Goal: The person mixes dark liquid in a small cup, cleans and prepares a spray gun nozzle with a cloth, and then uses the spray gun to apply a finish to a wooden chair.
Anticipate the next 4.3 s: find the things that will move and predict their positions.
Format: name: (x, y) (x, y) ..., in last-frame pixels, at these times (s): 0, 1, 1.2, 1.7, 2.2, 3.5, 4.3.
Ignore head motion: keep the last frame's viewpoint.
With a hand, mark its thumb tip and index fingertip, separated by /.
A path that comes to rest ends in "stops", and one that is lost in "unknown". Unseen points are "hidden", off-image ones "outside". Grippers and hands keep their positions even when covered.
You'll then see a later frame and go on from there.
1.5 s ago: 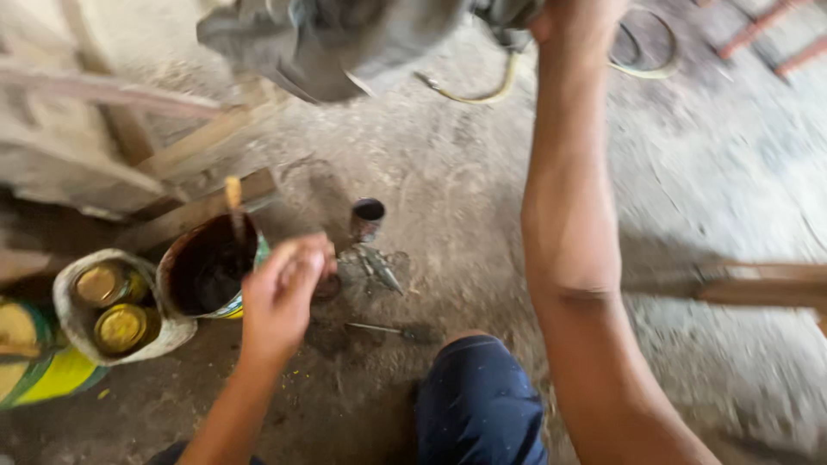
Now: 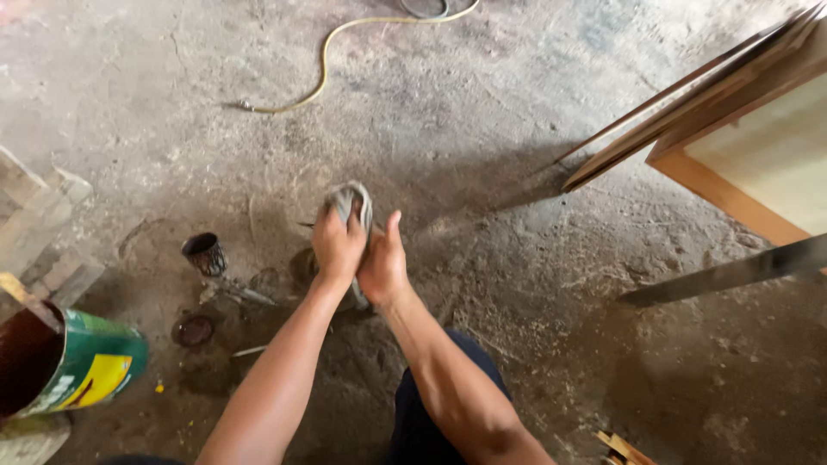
gray cloth rag: (349, 213) (355, 227) (348, 201) (343, 205) (356, 256) outside (313, 369)
left hand: (352, 215)/(345, 198) (296, 158)/(309, 162) (314, 195)/(295, 183) (330, 176)/(340, 173) (337, 205)/(357, 196) outside (209, 401)/(204, 405)
right hand: (401, 215)/(344, 210) (379, 212)/(374, 214) (394, 200)/(368, 203) (435, 203)/(366, 198) (436, 198)/(371, 188) outside (276, 444)/(296, 420)

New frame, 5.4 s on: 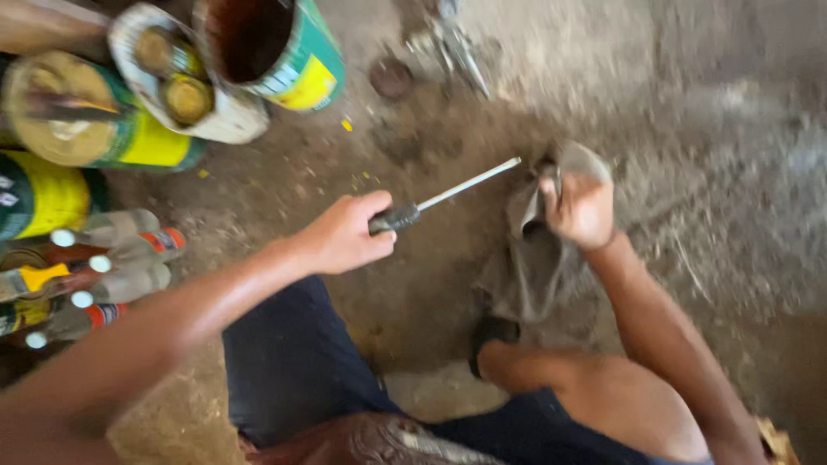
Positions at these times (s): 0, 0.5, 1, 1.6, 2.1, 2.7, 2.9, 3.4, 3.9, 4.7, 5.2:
gray cloth rag: (543, 239) (474, 244) (437, 243) (374, 238) (404, 235) (434, 245) (434, 245) (434, 245) (382, 232) (394, 247) (401, 247)
dark-handled screwdriver: (433, 201) (348, 243) (62, 228) (74, 148) stops
clear bottle with orange-red label: (142, 249) (142, 249) (142, 249) (142, 249) (149, 255) (243, 242) (255, 247) (277, 206) (251, 199) (273, 193) (240, 206)
white bottle cap: (99, 264) (99, 264) (99, 264) (99, 264) hidden hidden hidden (240, 212) (206, 194) hidden hidden
left hand: (389, 237)/(380, 223) (325, 266)/(318, 249) (99, 241)/(100, 248) (60, 204)/(54, 210) (124, 247)/(103, 246) (220, 242)/(203, 229) (231, 240)/(217, 234) (253, 218)/(238, 197) (274, 228)/(232, 187) (268, 204)/(256, 176) (271, 195)/(261, 182)
right hand: (542, 178)/(554, 188) (415, 200)/(434, 207) (385, 173)/(414, 172) (333, 187)/(352, 187) (331, 188)/(346, 184) (265, 265)/(256, 221) (267, 270)/(266, 225) (280, 251)/(298, 197) (342, 161)/(331, 153) (336, 142)/(325, 162) (327, 155)/(330, 158)

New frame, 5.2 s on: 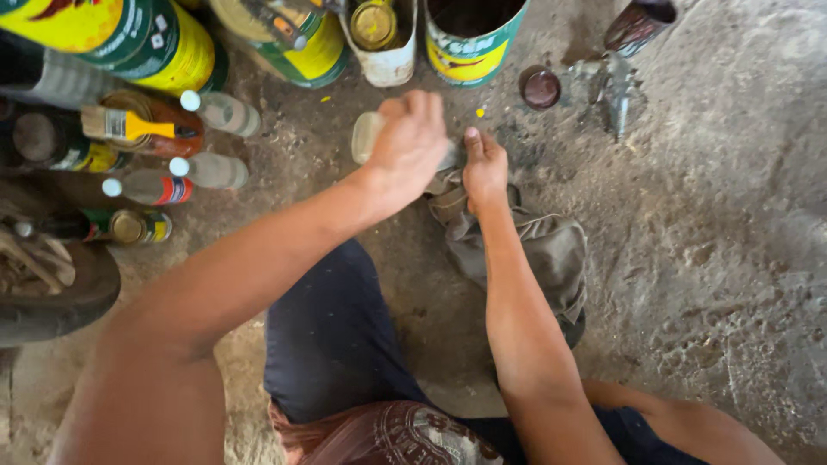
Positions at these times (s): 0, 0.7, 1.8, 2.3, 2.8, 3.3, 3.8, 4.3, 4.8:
gray cloth rag: (517, 243) (459, 211) (459, 211) (459, 211) (445, 225) (464, 233) (488, 251) (502, 238) (543, 262)
clear bottle with orange-red label: (394, 142) (374, 161) (410, 164) (412, 161) (370, 169) (269, 147) (271, 158) stops
white bottle cap: hidden (320, 150) (372, 167) (373, 164) (330, 160) (284, 157) (235, 153) stops
left hand: (423, 145)/(419, 129) (328, 161)/(334, 140) (377, 167)/(382, 156) (384, 163)/(391, 158) (357, 160)/(361, 157) (248, 130)/(240, 133) (316, 177)/(305, 160) (487, 149)/(519, 161) (547, 174)/(568, 167)
right hand: (471, 131)/(465, 135) (370, 134)/(381, 141) (394, 161)/(387, 173) (393, 160)/(397, 175) (422, 166)/(431, 183) (568, 145)/(566, 131) (584, 180)/(568, 166) (499, 192)/(493, 176) (569, 145)/(575, 150)

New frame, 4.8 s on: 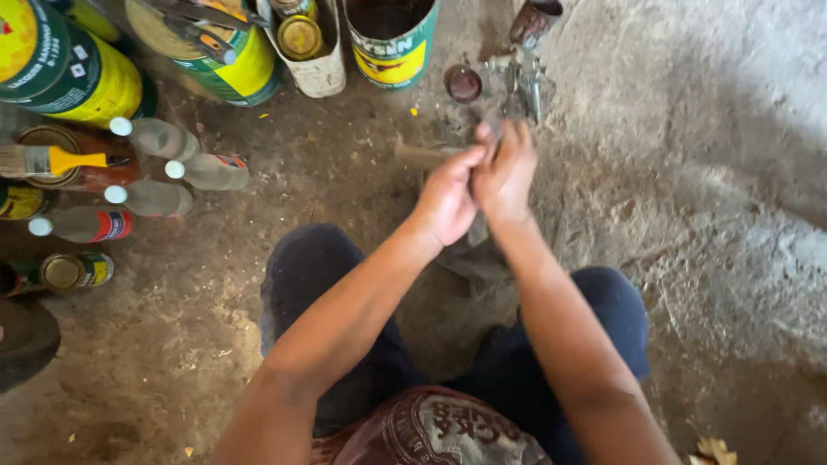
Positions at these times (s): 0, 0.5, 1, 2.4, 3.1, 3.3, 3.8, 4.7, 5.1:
gray cloth rag: (476, 213) (477, 235) (477, 225) (473, 222) (472, 222) (481, 228) (479, 247) (460, 191) (465, 210)
left hand: (473, 154)/(489, 145) (457, 138)/(509, 152) (473, 152)/(485, 163) (387, 127)/(440, 109) (442, 144)/(469, 135) (488, 160)/(509, 161) (453, 153)/(487, 157) (410, 107)/(436, 106) (486, 155)/(486, 137)
right hand: (486, 124)/(492, 128) (507, 145)/(497, 145) (483, 150)/(485, 160) (438, 191)/(443, 197) (443, 177)/(455, 160) (504, 125)/(508, 142) (488, 137)/(485, 155) (486, 178)/(433, 155) (572, 163)/(474, 152)

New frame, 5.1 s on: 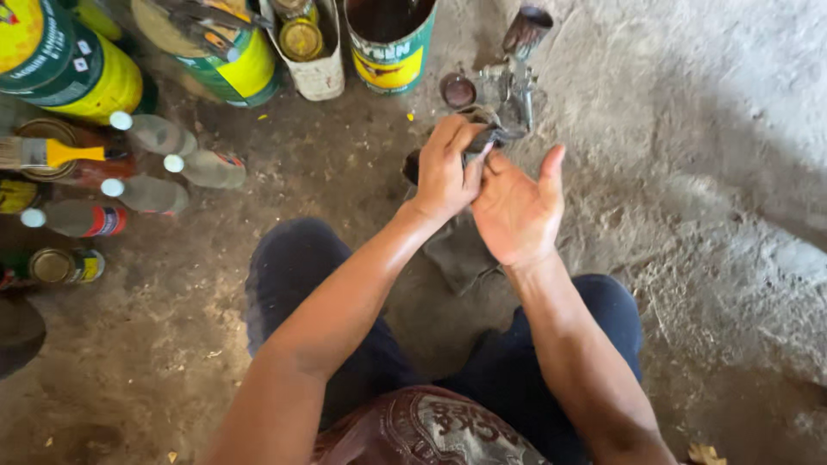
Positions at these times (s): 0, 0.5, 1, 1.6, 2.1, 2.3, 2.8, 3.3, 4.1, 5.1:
gray cloth rag: (463, 200) (470, 211) (465, 186) (459, 194) (456, 196) (454, 219) (478, 207) (471, 203) (468, 214) (469, 221)
left hand: (484, 148)/(484, 131) (469, 162)/(490, 127) (426, 109)/(457, 115) (444, 116)/(458, 126) (441, 114)/(460, 125) (453, 130)/(466, 125) (485, 144)/(517, 149) (492, 200)/(492, 190) (435, 116)/(488, 133) (374, 105)/(434, 73)
right hand: (567, 153)/(472, 144) (614, 149)/(507, 126) (592, 155)/(519, 107) (577, 153)/(483, 130) (469, 169)/(467, 133) (450, 191)/(458, 139) (505, 113)/(510, 128) (504, 124)/(492, 128) (466, 143)/(468, 134) (456, 155)/(443, 150)

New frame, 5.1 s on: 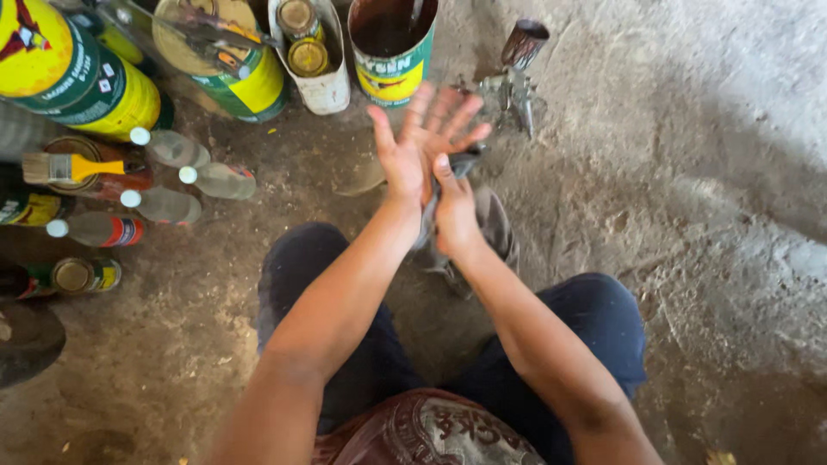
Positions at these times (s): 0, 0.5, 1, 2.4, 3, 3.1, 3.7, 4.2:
gray cloth rag: (468, 220) (457, 224) (461, 226) (463, 216) (454, 218) (452, 218) (451, 242) (451, 242)
clear bottle with orange-red label: (224, 181) (224, 181) (224, 181) (224, 181) (225, 182) (242, 179) (444, 164) (456, 153)
white bottle cap: (187, 174) (187, 174) (187, 174) (187, 174) hidden hidden hidden (440, 113)
left hand: (370, 109)/(427, 76) (471, 159)/(471, 112) (467, 171)/(461, 132) (421, 151)/(418, 121) (225, 174)/(209, 169) (244, 172)/(231, 169) (417, 158)/(415, 147) (431, 135)/(442, 118)
right hand: (453, 155)/(441, 152) (471, 150)/(474, 116) (470, 159)/(474, 151) (491, 148)/(495, 152) (472, 150)/(475, 147) (466, 154)/(465, 147) (435, 197)/(459, 155) (434, 186)/(475, 152)

